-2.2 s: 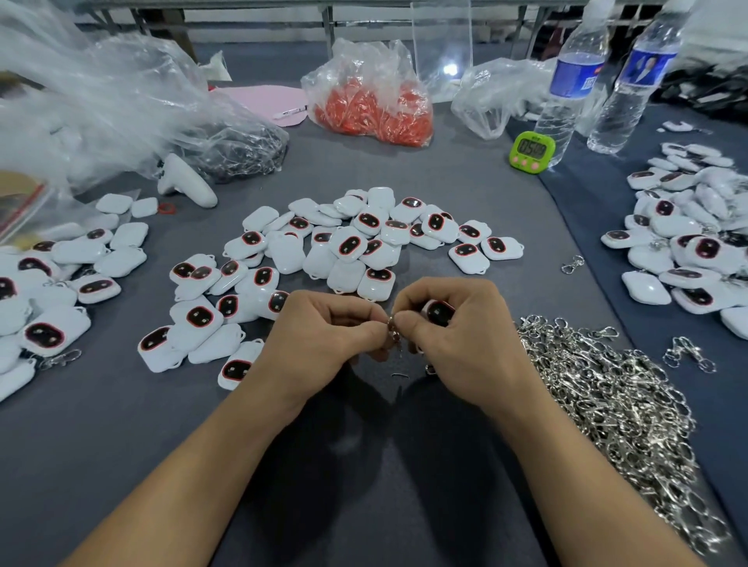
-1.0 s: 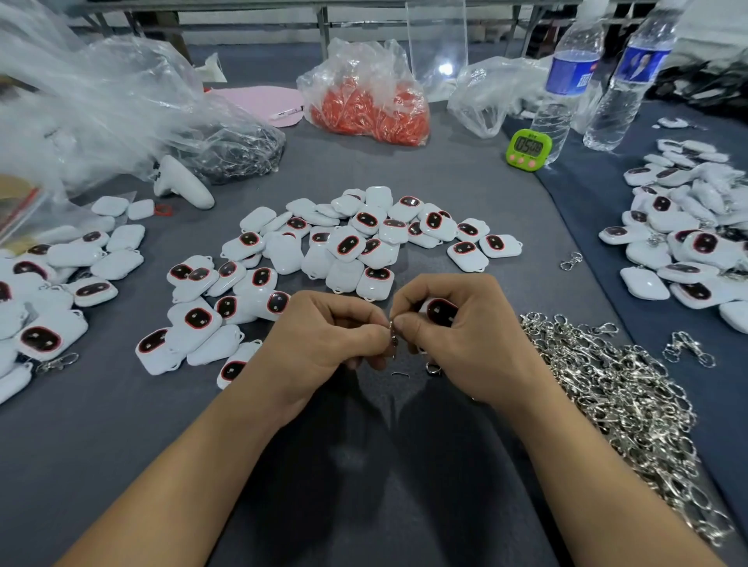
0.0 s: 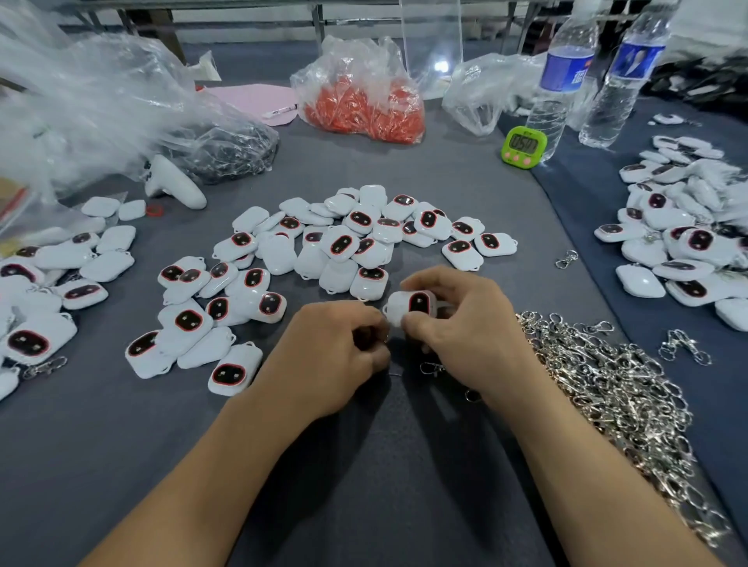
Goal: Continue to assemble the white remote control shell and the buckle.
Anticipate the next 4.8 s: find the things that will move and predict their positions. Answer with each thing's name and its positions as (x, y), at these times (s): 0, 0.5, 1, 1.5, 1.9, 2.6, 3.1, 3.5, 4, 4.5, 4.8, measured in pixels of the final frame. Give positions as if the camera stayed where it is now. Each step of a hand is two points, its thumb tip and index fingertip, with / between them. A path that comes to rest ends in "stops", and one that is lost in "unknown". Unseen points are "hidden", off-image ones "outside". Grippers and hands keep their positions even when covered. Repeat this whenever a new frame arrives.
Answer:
white remote shell with red-ringed black panel: (410, 307) (410, 319) (413, 319) (411, 318) (411, 321) (422, 312) (408, 311) (417, 296) (412, 293) (411, 299) (417, 293)
silver swivel buckle with ring: (382, 332) (384, 337) (388, 338) (387, 338) (388, 342) (396, 335) (381, 329) (399, 328) (400, 323) stops
left hand: (387, 349)/(390, 336) (382, 348)/(393, 335) (386, 345)/(391, 331) (382, 346)/(389, 340) (387, 344)/(395, 331) (395, 321)/(401, 305) (387, 325)/(380, 320) (397, 306)/(404, 300) (391, 309)/(400, 318) (383, 334)/(374, 344) (397, 300)/(396, 320)
right hand: (404, 318)/(401, 288) (413, 327)/(392, 308) (419, 322)/(396, 313) (414, 327)/(392, 303) (409, 322)/(392, 314) (419, 317)/(404, 303) (403, 316)/(392, 300) (414, 303)/(397, 282) (412, 299)/(398, 277) (399, 307)/(391, 291) (414, 295)/(402, 279)

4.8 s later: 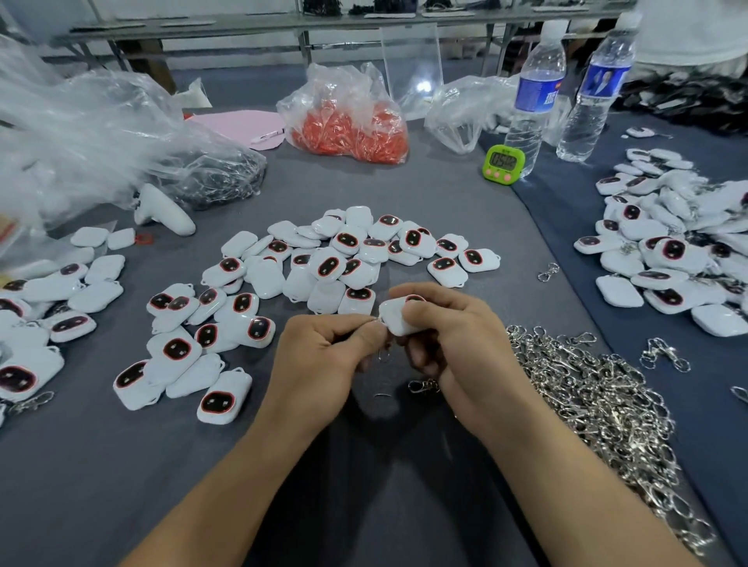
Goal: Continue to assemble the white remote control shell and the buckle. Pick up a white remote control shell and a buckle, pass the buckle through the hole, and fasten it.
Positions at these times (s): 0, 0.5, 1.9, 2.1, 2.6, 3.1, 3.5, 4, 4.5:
white remote shell with red-ringed black panel: (402, 314) (425, 306) (615, 274) stops
silver swivel buckle with ring: (385, 341) (391, 322) (592, 268) stops
white remote shell with red-ringed black panel: (356, 302) (356, 302) (425, 308) (427, 309) (423, 307) (420, 310) (419, 315) (414, 320) (424, 312)
silver swivel buckle with ring: (423, 386) (423, 386) hidden (418, 393) (381, 361) (384, 334) (390, 336) (388, 338) hidden
left hand: (383, 322)/(384, 341) (385, 331)/(381, 326) (429, 374)/(420, 345) (450, 411)/(446, 367) (383, 330)/(389, 335) (389, 355)/(388, 333) (388, 338)/(394, 328) (383, 328)/(391, 339) (393, 329)/(397, 323)
right hand: (400, 315)/(387, 300) (427, 305)/(416, 288) (416, 303)/(410, 299) (417, 300)/(412, 298) (395, 322)/(405, 303) (395, 323)/(402, 304) (401, 335)/(391, 314) (397, 335)/(386, 320) (391, 342)/(388, 312)

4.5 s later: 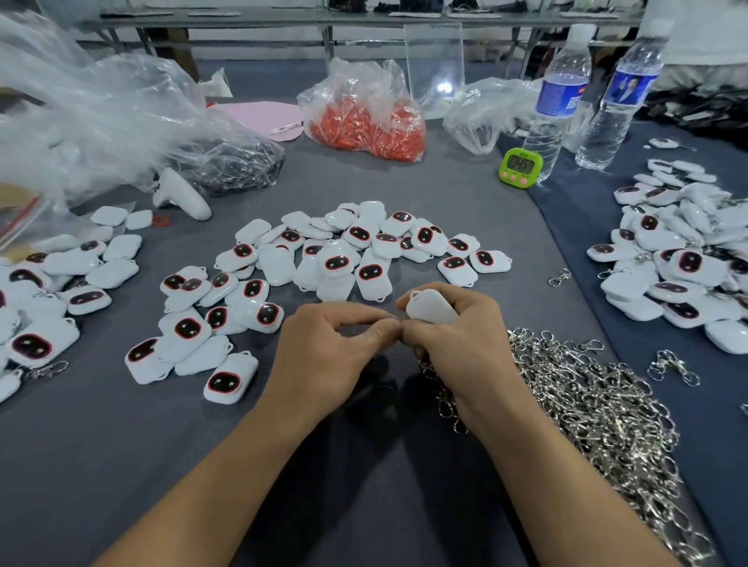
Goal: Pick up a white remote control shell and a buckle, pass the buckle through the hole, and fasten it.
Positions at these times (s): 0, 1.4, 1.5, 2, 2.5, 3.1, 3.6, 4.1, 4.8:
white remote shell with red-ringed black panel: (431, 307) (424, 322) (423, 322) (418, 324) (403, 319) (398, 326) (399, 331) (403, 338) (421, 318)
silver swivel buckle with ring: hidden (391, 345) (390, 345) (382, 348) (358, 341) (362, 345) (363, 350) (364, 351) (396, 341)
left hand: (400, 323)/(404, 317) (382, 343)/(392, 335) (382, 346)/(394, 336) (369, 349)/(382, 351) (377, 343)/(369, 343) (379, 351)/(383, 342) (384, 348)/(379, 346) (387, 347)/(378, 341) (403, 326)/(401, 329)
right hand: (396, 335)/(395, 305) (400, 336)/(390, 334) (401, 337)/(391, 338) (385, 340)/(385, 340) (410, 329)/(396, 313) (406, 326)/(386, 311) (406, 333)/(393, 318) (410, 350)/(401, 330) (423, 324)/(414, 310)

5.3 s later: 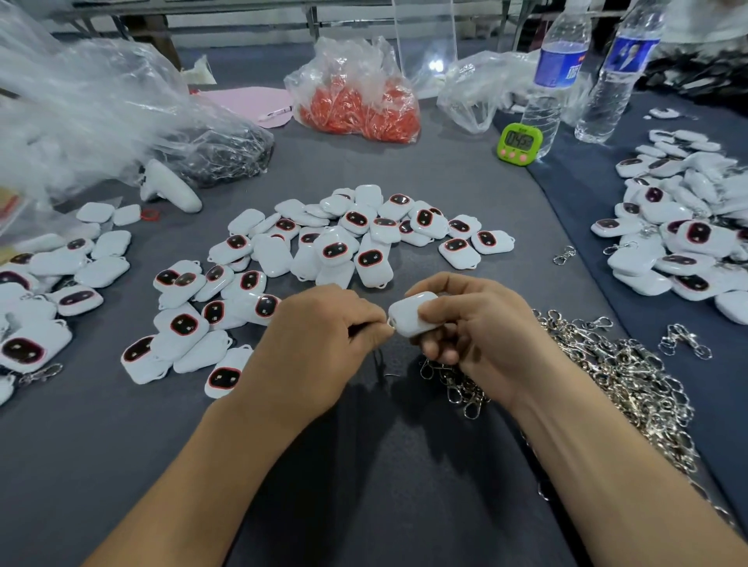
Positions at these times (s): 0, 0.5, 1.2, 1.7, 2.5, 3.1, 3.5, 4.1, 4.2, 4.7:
white remote shell with red-ringed black panel: (415, 313) (434, 311) (428, 310) (425, 315) (419, 312) (404, 308) (400, 326) (400, 323) (398, 324) (411, 311)
silver swivel buckle with ring: (381, 345) (370, 335) (393, 321) (388, 326) (379, 316) (367, 330) (365, 333) (377, 337) (371, 338) (384, 324)
left hand: (388, 324)/(383, 323) (381, 311)/(385, 309) (390, 326)/(394, 314) (376, 337)/(391, 328) (373, 325)/(386, 326) (371, 341)/(363, 334) (378, 335)/(383, 327) (382, 338)/(387, 329) (379, 339)/(382, 332) (382, 321)/(387, 303)
right hand: (418, 316)/(409, 302) (425, 295)/(430, 297) (401, 307)/(390, 301) (394, 315)/(383, 316) (390, 309)/(379, 309) (410, 315)/(388, 280) (407, 317)/(394, 312) (409, 315)/(392, 313) (406, 316)/(392, 314) (415, 307)/(407, 300)

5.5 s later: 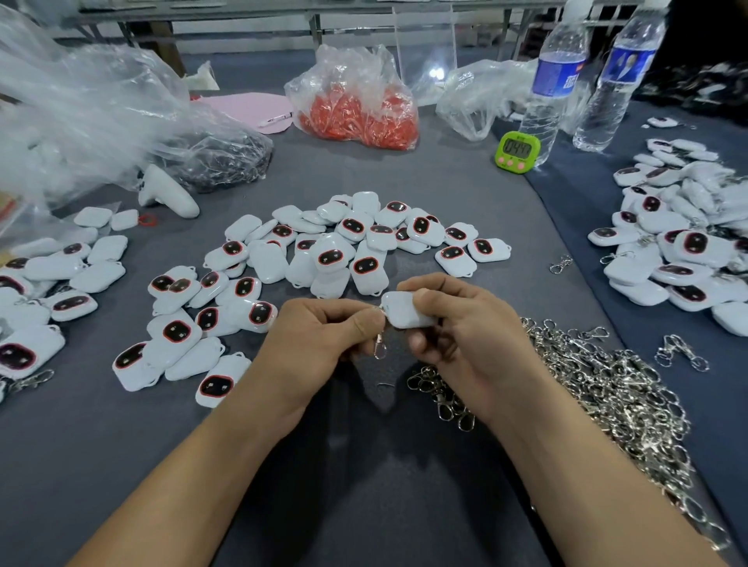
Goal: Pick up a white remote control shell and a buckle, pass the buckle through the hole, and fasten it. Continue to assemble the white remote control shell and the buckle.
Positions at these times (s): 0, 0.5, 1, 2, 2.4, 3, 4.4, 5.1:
white remote shell with red-ringed black panel: (408, 309) (408, 306) (404, 309) (408, 315) (576, 214) (612, 269) stops
silver swivel buckle with ring: (380, 343) (375, 329) (380, 317) (378, 330) (545, 182) hidden hidden hidden
white remote shell with red-ringed black panel: (456, 261) (456, 261) (456, 261) (456, 261) (456, 261) (436, 297) (450, 303) (436, 309)
silver swivel buckle with ring: hidden hidden hidden hidden (424, 380) (421, 362) (405, 312) (385, 313)
left hand: (384, 316)/(392, 326) (379, 313)/(389, 319) (379, 326)/(376, 333) (383, 332)/(370, 352) (374, 312)/(370, 300) (419, 362)/(425, 348) (400, 316)/(408, 294) (383, 317)/(394, 313)
right hand: (409, 303)/(400, 296) (417, 299)/(405, 290) (414, 296)/(398, 296) (411, 298)/(400, 296) (549, 230)/(534, 224) (436, 308)/(435, 298) (407, 319)/(420, 312) (392, 317)/(389, 312)

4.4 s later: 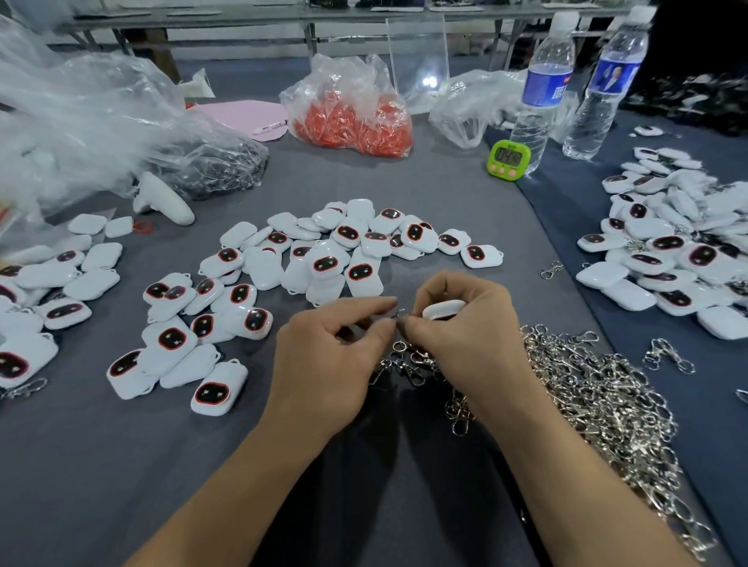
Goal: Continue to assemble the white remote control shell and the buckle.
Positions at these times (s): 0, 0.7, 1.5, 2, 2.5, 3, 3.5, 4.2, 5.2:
white remote shell with red-ringed black panel: (443, 310) (429, 315) (427, 319) (435, 316) (425, 326) (391, 349) (430, 308) (390, 325) (390, 332)
silver swivel buckle with ring: (399, 318) (379, 319) (381, 320) (391, 333) (387, 348) (369, 344) (355, 341) (357, 349) (362, 347)
left hand: (394, 323)/(401, 300) (377, 324)/(388, 320) (375, 321)/(380, 318) (386, 333)/(395, 318) (382, 354)/(388, 345) (321, 308)/(318, 313) (371, 346)/(370, 338) (372, 356)/(378, 343) (370, 349)/(359, 353)
right hand: (401, 326)/(413, 319) (386, 323)/(383, 318) (387, 324)/(382, 326) (398, 325)/(391, 326) (396, 338)/(388, 340) (360, 361)/(355, 354) (406, 321)/(396, 284) (394, 305)/(391, 299) (393, 322)/(385, 319)

